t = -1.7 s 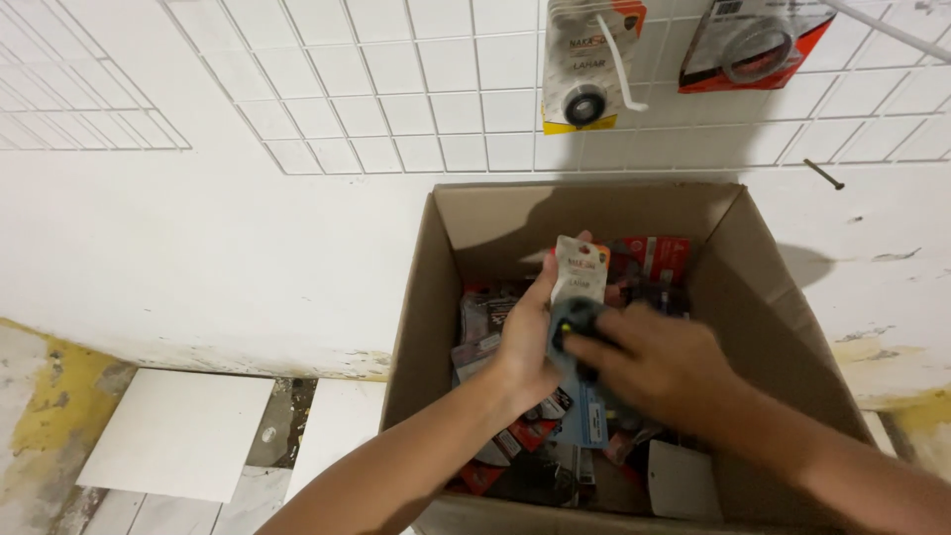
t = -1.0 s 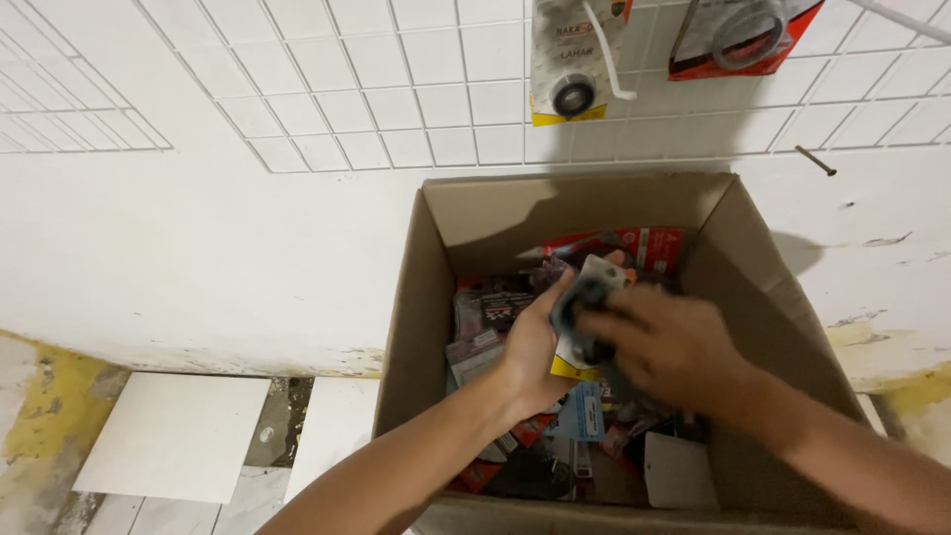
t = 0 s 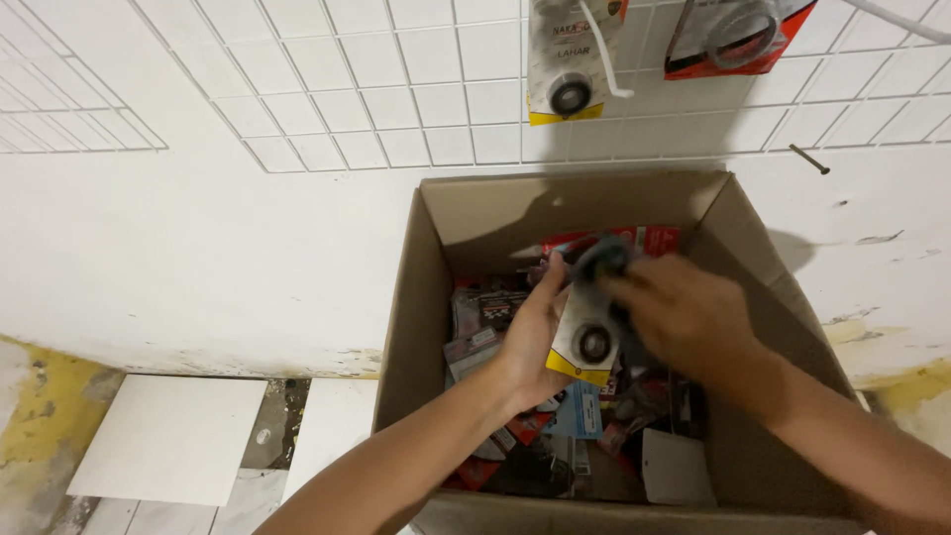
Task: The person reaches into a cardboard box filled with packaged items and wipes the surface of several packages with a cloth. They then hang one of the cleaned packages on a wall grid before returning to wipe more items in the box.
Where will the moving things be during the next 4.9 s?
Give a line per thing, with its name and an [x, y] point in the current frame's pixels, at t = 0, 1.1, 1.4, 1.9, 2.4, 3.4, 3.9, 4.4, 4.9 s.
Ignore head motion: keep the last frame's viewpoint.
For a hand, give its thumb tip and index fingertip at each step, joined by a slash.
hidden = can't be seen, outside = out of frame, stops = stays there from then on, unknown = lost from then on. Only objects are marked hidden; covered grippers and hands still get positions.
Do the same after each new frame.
white and yellow bearing package: [588, 327] [558, 289] [562, 286] [590, 309] [589, 318] [590, 318] [589, 309] [577, 306] [576, 301]
gray and yellow cloth: [609, 282] [575, 359] [629, 320] [584, 315] [586, 319] [581, 338] [578, 341] [591, 346] [621, 289]
left hand: [554, 257]/[614, 276] [515, 248]/[556, 217] [513, 238]/[558, 215] [544, 240]/[616, 251] [546, 247]/[619, 260] [551, 254]/[615, 270] [551, 253]/[610, 266] [552, 259]/[595, 266] [551, 251]/[597, 267]
right hand: [635, 292]/[611, 281] [585, 392]/[566, 362] [621, 310]/[634, 287] [612, 335]/[584, 333] [612, 329]/[582, 339] [621, 355]/[584, 349] [602, 366]/[569, 360] [577, 388]/[575, 387] [653, 297]/[621, 291]

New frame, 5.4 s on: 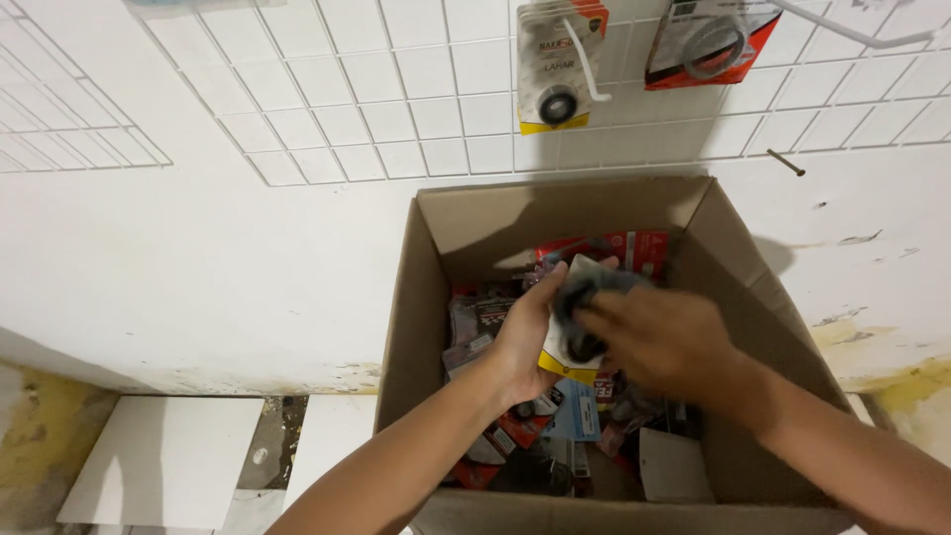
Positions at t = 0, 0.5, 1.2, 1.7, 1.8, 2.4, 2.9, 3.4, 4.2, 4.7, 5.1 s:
white and yellow bearing package: [575, 322] [585, 327] [544, 284] [562, 292] [559, 299] [568, 263] [542, 290] [570, 299] [578, 309] [578, 318] [579, 323]
gray and yellow cloth: [591, 305] [604, 268] [591, 311] [568, 310] [573, 312] [643, 316] [585, 317] [567, 337] [576, 320] [610, 300] [609, 297]
left hand: [564, 255]/[612, 273] [553, 256]/[609, 290] [503, 228]/[549, 222] [535, 250]/[573, 235] [536, 252]/[576, 237] [533, 231]/[491, 208] [482, 237]/[565, 237] [533, 243]/[585, 274] [556, 248]/[608, 279] [564, 262]/[610, 283] [564, 267]/[609, 288]
right hand: [613, 323]/[583, 310] [626, 280]/[605, 262] [603, 334]/[591, 317] [585, 335]/[555, 308] [595, 322]/[566, 292] [606, 293]/[615, 247] [582, 369]/[587, 306] [571, 358]/[555, 341] [578, 336]/[578, 327] [610, 305]/[597, 257] [612, 298]/[591, 256]

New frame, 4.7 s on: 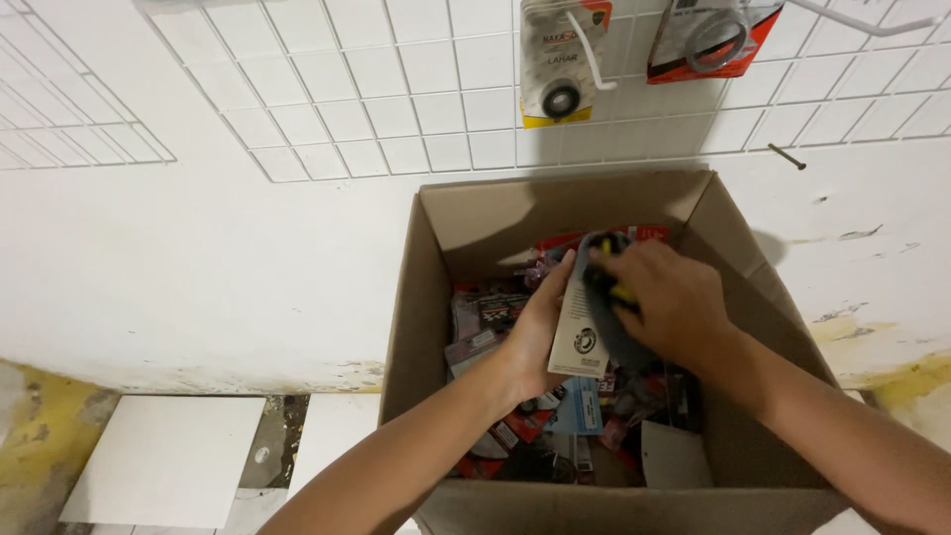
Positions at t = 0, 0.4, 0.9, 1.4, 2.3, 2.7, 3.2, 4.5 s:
gray and yellow cloth: [612, 297] [612, 295] [568, 351] [569, 352] [608, 297] [603, 294] [565, 360] [587, 315]
left hand: [567, 259]/[613, 280] [568, 265]/[612, 285] [560, 254]/[605, 284] [551, 246]/[599, 282] [574, 238]/[598, 271] [563, 246]/[607, 274] [553, 252]/[595, 286] [576, 236]/[616, 271]
right hand: [613, 302]/[600, 254] [614, 296]/[595, 253] [583, 373]/[563, 362] [580, 370]/[567, 359] [611, 305]/[595, 272] [601, 303]/[590, 273] [568, 381]/[560, 368] [586, 323]/[598, 309]

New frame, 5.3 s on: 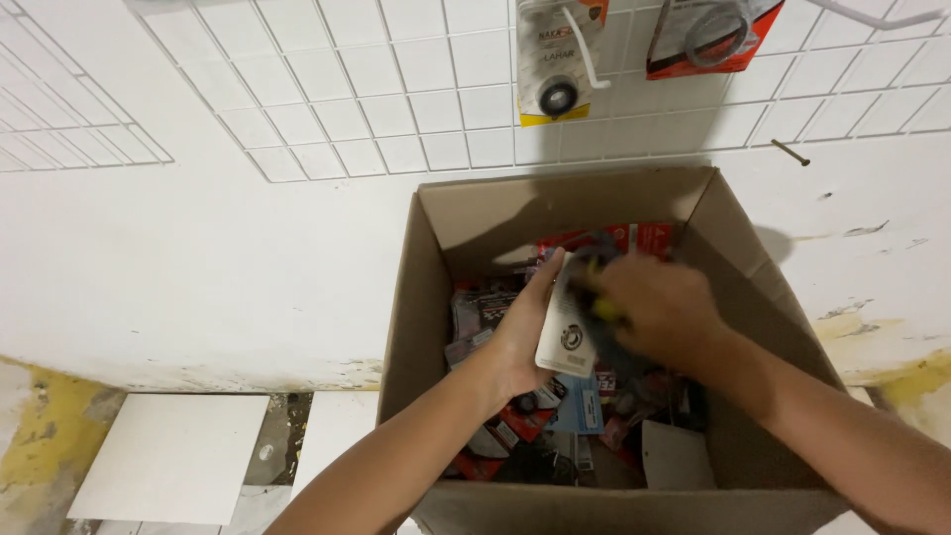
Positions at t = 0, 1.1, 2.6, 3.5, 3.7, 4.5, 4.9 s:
white and yellow bearing package: [569, 317] [569, 317] [584, 284] [588, 291] [591, 299] [587, 296] [582, 300]
gray and yellow cloth: [596, 294] [593, 299] [588, 288] [589, 292] [623, 265] [606, 261] [597, 269]
left hand: [552, 256]/[597, 278] [562, 251]/[602, 277] [580, 291]/[574, 239] [590, 302]/[587, 251] [587, 290]/[577, 245] [581, 263]/[569, 257] [562, 238]/[591, 266]
right hand: [601, 306]/[600, 272] [597, 312]/[584, 289] [627, 306]/[586, 255] [614, 313]/[588, 276] [645, 273]/[637, 221] [635, 275]/[604, 225] [630, 289]/[598, 251]

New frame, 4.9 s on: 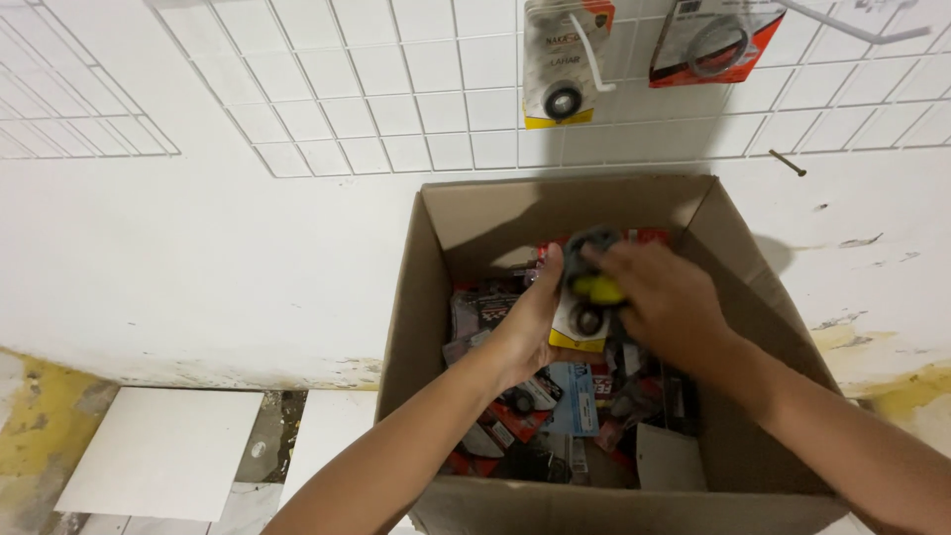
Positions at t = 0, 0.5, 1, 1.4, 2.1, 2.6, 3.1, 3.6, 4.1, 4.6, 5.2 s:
white and yellow bearing package: [581, 300] [572, 291] [553, 270] [550, 269] [564, 270] [584, 300] [583, 313] [589, 314] [569, 286] [577, 297] [545, 257]
gray and yellow cloth: [596, 270] [591, 268] [593, 282] [596, 298] [578, 312] [591, 292] [596, 292] [611, 264] [599, 279] [609, 258] [600, 289]
left hand: [562, 238]/[589, 267] [552, 254]/[574, 252] [539, 220]/[529, 231] [529, 235]/[523, 238] [521, 236]/[588, 240] [569, 232]/[593, 261] [572, 223]/[589, 267] [568, 222]/[574, 267] [533, 226]/[587, 273] [556, 244]/[592, 275] [507, 219]/[538, 220]
right hand: [628, 291]/[597, 252] [628, 285]/[582, 254] [637, 299]/[585, 273] [629, 315]/[596, 289] [613, 320]/[580, 301] [624, 301]/[592, 289] [626, 305]/[589, 292] [641, 266]/[620, 251] [622, 297]/[592, 285] [635, 273]/[609, 260] [639, 301]/[610, 280]

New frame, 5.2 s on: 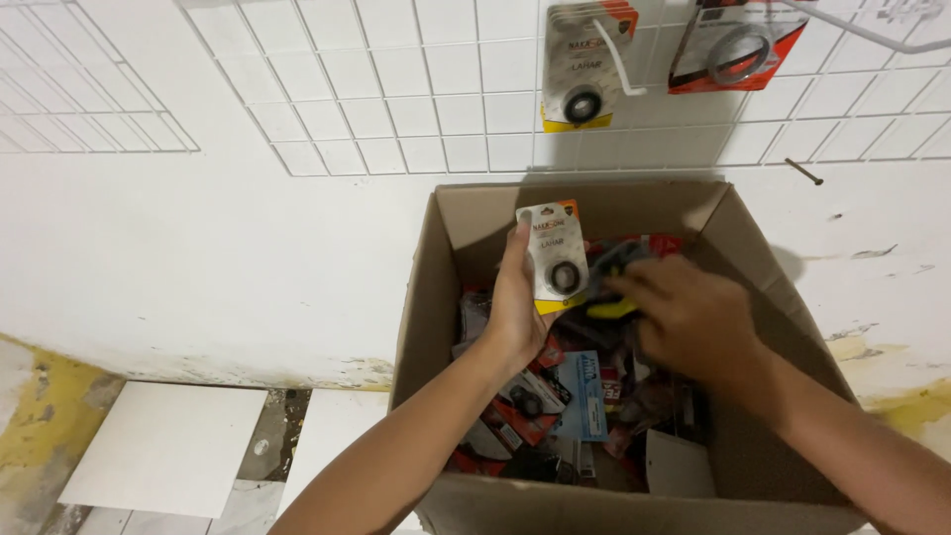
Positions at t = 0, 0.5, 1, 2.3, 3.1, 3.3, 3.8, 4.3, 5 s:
white and yellow bearing package: [554, 256] [572, 264] [578, 266] [582, 312] [579, 265] [589, 256] [589, 295] [591, 264] [558, 248]
gray and yellow cloth: [609, 288] [586, 306] [591, 307] [603, 279] [640, 300] [603, 290] [618, 275] [638, 280] [609, 248]
left hand: [517, 218]/[548, 219] [545, 216]/[548, 226] [555, 240]/[561, 259] [572, 244]/[602, 309] [545, 228]/[558, 229] [554, 192]/[591, 218] [570, 223]/[612, 250] [682, 289]/[625, 251] [551, 204]/[532, 210]
right hand: [648, 301]/[620, 280] [597, 334]/[580, 328] [590, 332]/[577, 327] [619, 293]/[604, 296] [640, 265]/[635, 212] [600, 277]/[600, 229] [621, 228]/[624, 211] [647, 223]/[664, 188] [600, 288]/[649, 166]

